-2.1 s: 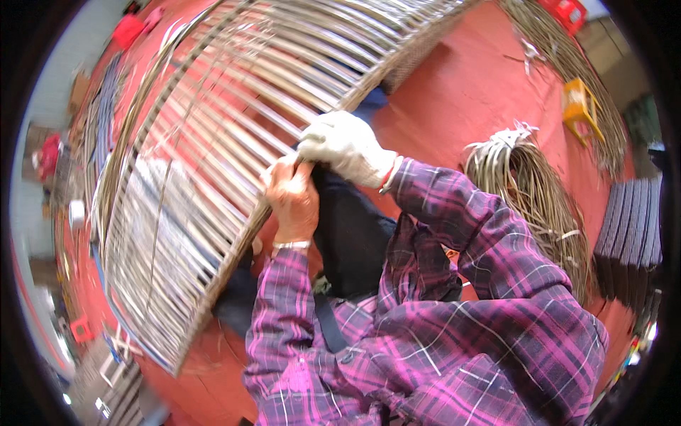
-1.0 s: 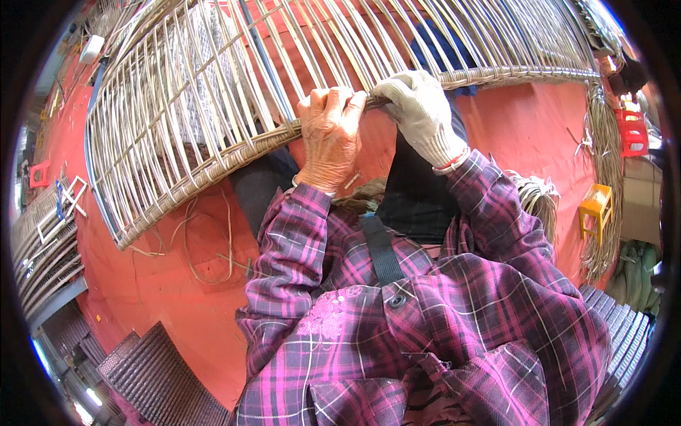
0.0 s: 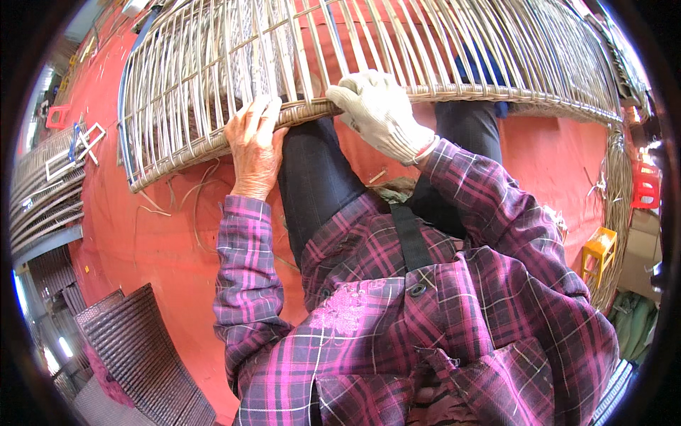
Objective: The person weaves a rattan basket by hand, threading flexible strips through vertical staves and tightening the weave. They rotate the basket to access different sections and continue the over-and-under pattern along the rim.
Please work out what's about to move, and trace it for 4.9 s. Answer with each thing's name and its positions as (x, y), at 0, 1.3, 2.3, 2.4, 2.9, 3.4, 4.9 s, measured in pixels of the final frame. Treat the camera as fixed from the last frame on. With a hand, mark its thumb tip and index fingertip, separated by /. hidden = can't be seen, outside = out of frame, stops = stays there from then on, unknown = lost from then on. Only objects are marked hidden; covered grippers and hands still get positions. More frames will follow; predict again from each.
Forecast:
large curved rattan basket frame: (362, 23) (378, 27) (335, 28) (328, 28) (305, 40) (293, 44) (228, 40)
left hand: (282, 129)/(279, 99) (304, 133)/(304, 112) (304, 127)/(312, 106) (269, 134)/(266, 109) (245, 149)/(239, 128) (245, 150)/(244, 139) (190, 173)/(179, 160)
right hand: (345, 112)/(333, 96) (382, 103)/(369, 86) (356, 117)/(339, 94) (321, 122)/(305, 106) (274, 134)/(262, 122) (271, 137)/(268, 133) (214, 156)/(200, 149)

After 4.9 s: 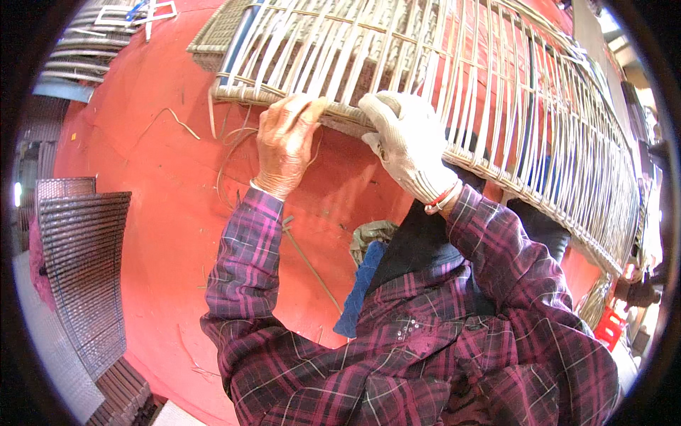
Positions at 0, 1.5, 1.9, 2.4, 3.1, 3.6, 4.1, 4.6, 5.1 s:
large curved rattan basket frame: (479, 59) (447, 42) (435, 38) (430, 40) (453, 49) (459, 54) (448, 59) (490, 73) (484, 77)
left hand: (311, 122)/(318, 101) (238, 104)/(230, 80) (233, 97)/(233, 75) (237, 110)/(225, 84) (224, 76)/(233, 82) (259, 101)/(261, 81) (252, 99)/(257, 91) (250, 107)/(254, 91) (304, 113)/(312, 96)
right hand: (371, 131)/(368, 114) (275, 99)/(271, 87) (252, 89)/(251, 78) (254, 95)/(246, 90) (335, 145)/(305, 113) (289, 100)/(280, 88) (275, 105)/(271, 99) (352, 118)/(345, 106) (354, 121)/(346, 109)

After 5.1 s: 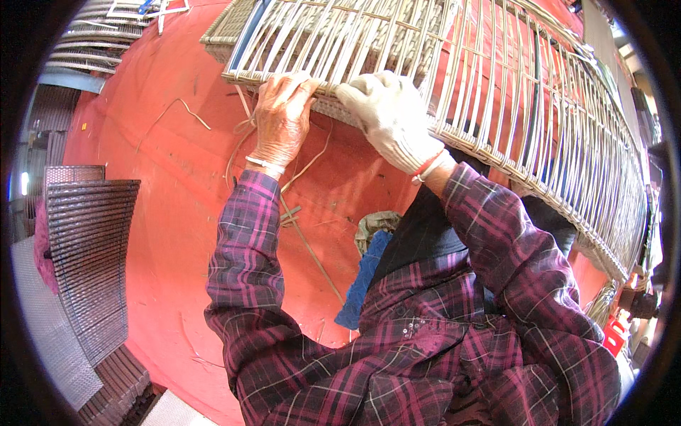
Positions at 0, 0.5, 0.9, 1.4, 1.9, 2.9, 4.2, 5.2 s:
large curved rattan basket frame: (484, 64) (483, 76) (494, 79) (530, 106) (541, 114) (509, 97) (493, 84) (572, 125)
left hand: (308, 100)/(315, 83) (306, 101)/(318, 95) (303, 105)/(306, 94) (444, 147)/(457, 141) (436, 147)/(447, 144) (484, 173)/(496, 169) (358, 120)/(369, 109) (427, 142)/(445, 120)
right hand: (355, 106)/(347, 95) (338, 108)/(330, 100) (391, 170)/(387, 158) (472, 159)/(469, 149) (460, 165)/(458, 154) (505, 180)/(507, 170) (395, 129)/(394, 119) (541, 212)/(565, 193)

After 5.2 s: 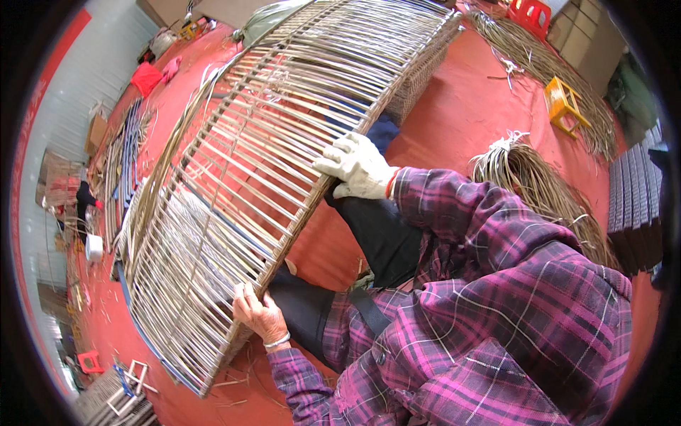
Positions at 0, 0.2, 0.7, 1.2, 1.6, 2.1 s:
large curved rattan basket frame: (250, 154) (255, 139) (257, 152) (245, 201) (212, 258) (205, 280)
left hand: (263, 297)/(245, 286) (263, 291)/(245, 282) (262, 316)/(252, 307) (246, 325)/(237, 318) (179, 377)/(176, 376) (156, 365)/(167, 366)
right hand: (336, 192)/(316, 165) (327, 190)/(319, 172) (342, 218)/(333, 198) (353, 223)/(343, 203) (306, 166)/(293, 148) (288, 166)/(276, 153)

